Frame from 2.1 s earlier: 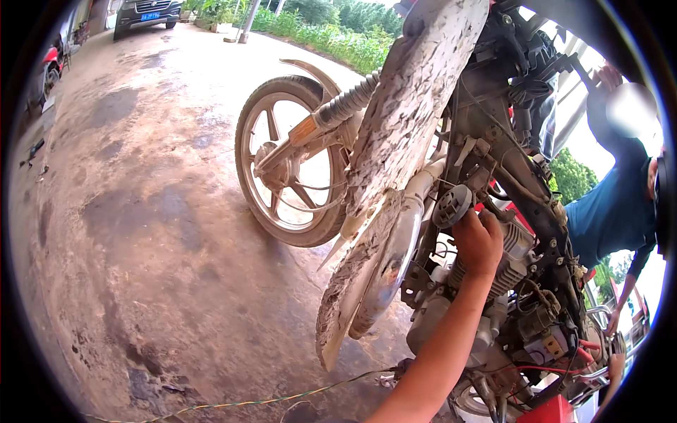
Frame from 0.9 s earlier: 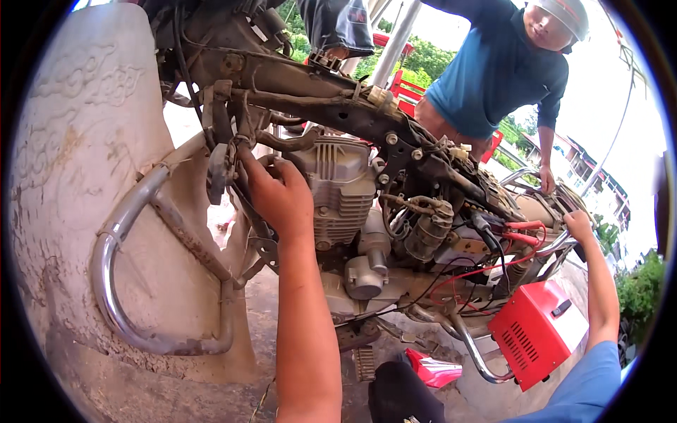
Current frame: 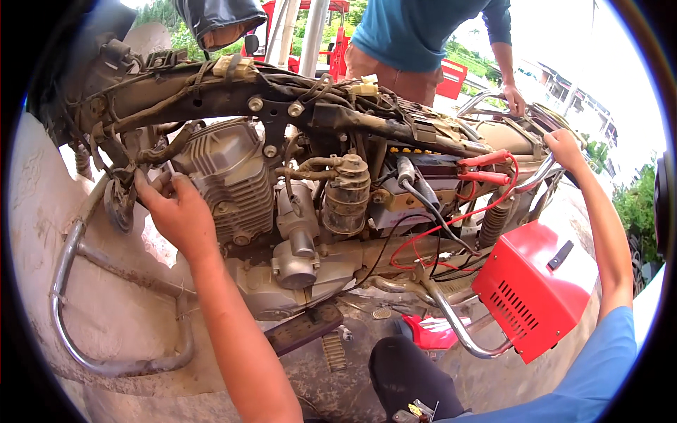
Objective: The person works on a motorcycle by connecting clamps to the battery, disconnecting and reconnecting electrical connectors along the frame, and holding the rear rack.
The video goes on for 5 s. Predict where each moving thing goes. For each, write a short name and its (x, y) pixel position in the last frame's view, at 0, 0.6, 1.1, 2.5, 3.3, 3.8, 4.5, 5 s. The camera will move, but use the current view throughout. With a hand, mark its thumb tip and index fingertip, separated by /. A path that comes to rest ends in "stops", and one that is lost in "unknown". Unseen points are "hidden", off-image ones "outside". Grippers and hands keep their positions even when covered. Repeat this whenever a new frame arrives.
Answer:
small metal tool: (170, 169) hidden hidden hidden (318, 215) hidden hidden hidden
left hand: (175, 176)/(143, 167) (190, 169)/(156, 162) (249, 172)/(237, 165) (359, 199)/(332, 174) (358, 207)/(324, 185) (360, 199)/(337, 185) (353, 187)/(343, 172) (322, 195)/(314, 174)
right hand: (548, 135)/(555, 150) (546, 128)/(553, 137) (544, 134)/(551, 140) (553, 143)/(555, 152) (557, 150)/(557, 154) (555, 140)/(556, 146) (549, 133)/(556, 147) (547, 135)/(552, 149)

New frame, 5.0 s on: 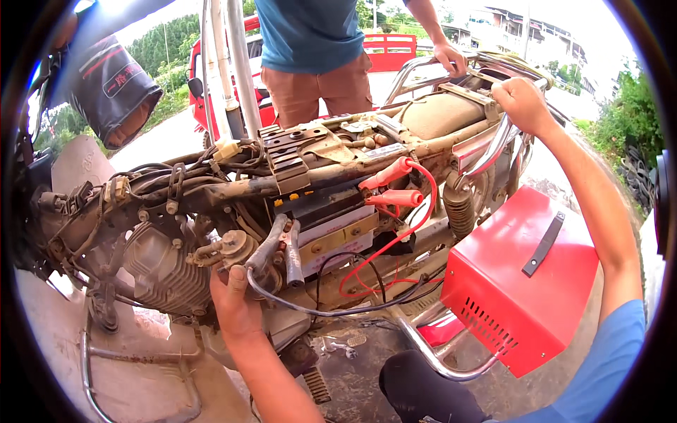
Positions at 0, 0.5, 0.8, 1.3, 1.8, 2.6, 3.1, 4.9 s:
left hand: (232, 269)/(231, 243) (254, 268)/(246, 242) (243, 268)/(239, 244) (247, 265)/(249, 241) (252, 253)/(256, 235) (262, 261)/(264, 238) (255, 263)/(252, 235) (252, 262)/(254, 237)
right hand: (496, 90)/(508, 105) (496, 96)/(508, 110) (490, 97)/(500, 109) (383, 120)/(375, 115) (346, 135)/(344, 136) (351, 143)/(351, 140) (347, 148)/(343, 144) (347, 142)/(340, 138)

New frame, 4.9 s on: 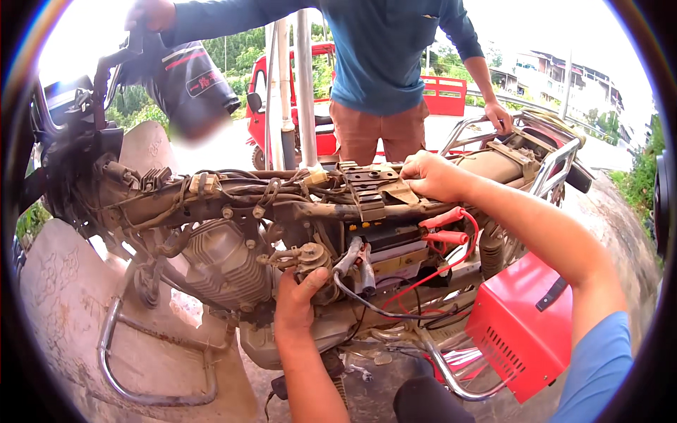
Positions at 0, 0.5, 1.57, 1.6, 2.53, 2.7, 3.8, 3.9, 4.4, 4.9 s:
left hand: (321, 270)/(320, 252) (324, 276)/(315, 257) (312, 320)/(302, 301) (309, 321)/(298, 303) (296, 322)/(284, 322) (357, 215)/(353, 209) (422, 216)/(424, 208) (422, 219)/(425, 211) (427, 210)/(429, 197) (425, 217)/(430, 203)
right hand: (409, 185)/(402, 180) (407, 200)/(399, 191) (423, 207)/(422, 204) (425, 211)/(423, 210) (426, 209)/(425, 212) (423, 207)/(426, 207) (543, 163)/(546, 168) (543, 164)/(546, 169) (543, 165)/(544, 166) (545, 162)/(549, 170)

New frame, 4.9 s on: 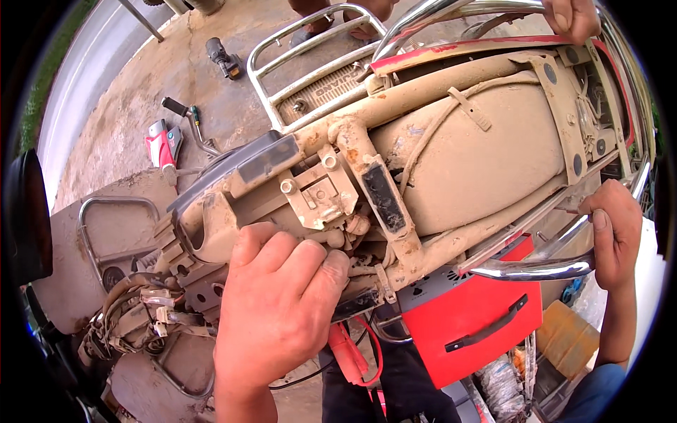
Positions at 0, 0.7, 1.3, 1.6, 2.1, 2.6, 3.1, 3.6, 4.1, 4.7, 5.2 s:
left hand: (328, 284)/(337, 266) (333, 282)/(335, 268) (326, 278)/(329, 263) (315, 283)/(320, 270) (315, 274)/(320, 262) (315, 276)/(323, 258) (315, 286)/(320, 268) (308, 283)/(309, 263) (311, 274)/(307, 259) (326, 272)/(325, 261) (338, 261)/(329, 263)
right hand: (596, 219)/(592, 212) (595, 213)/(591, 214) (590, 222)/(595, 218) (584, 227)/(590, 224) (580, 245)/(594, 231) (636, 162)/(637, 176) (624, 169)/(632, 183) (623, 177)/(630, 186) (622, 170)/(630, 184) (624, 171)/(622, 167) (609, 141)/(603, 125)

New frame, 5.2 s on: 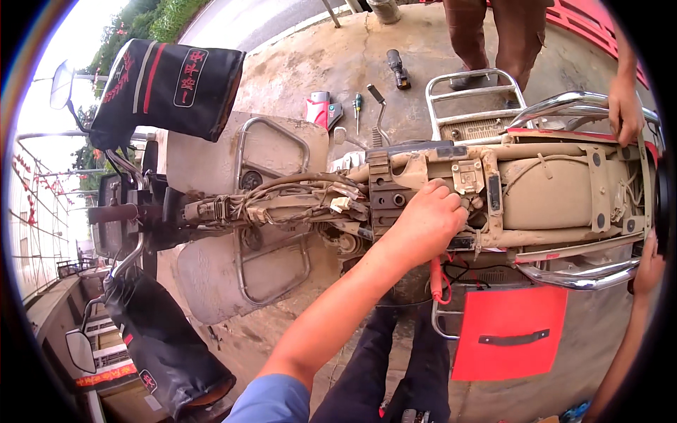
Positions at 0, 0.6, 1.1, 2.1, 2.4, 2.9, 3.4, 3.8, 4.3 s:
left hand: (456, 224)/(452, 222) (388, 275)/(391, 267) (284, 166)/(280, 167) (295, 178)/(287, 183) (291, 184)/(285, 179) (288, 199)/(282, 184) (281, 199)/(277, 193) (278, 198)/(272, 198) (276, 190)/(271, 195)
right hand: (651, 239)/(652, 225) (630, 228)/(630, 229) (629, 228)/(629, 239) (625, 240)/(627, 254) (617, 252)/(621, 269) (583, 277)/(587, 287) (590, 281)/(590, 284) (594, 288)/(594, 292) (587, 286)/(592, 304)

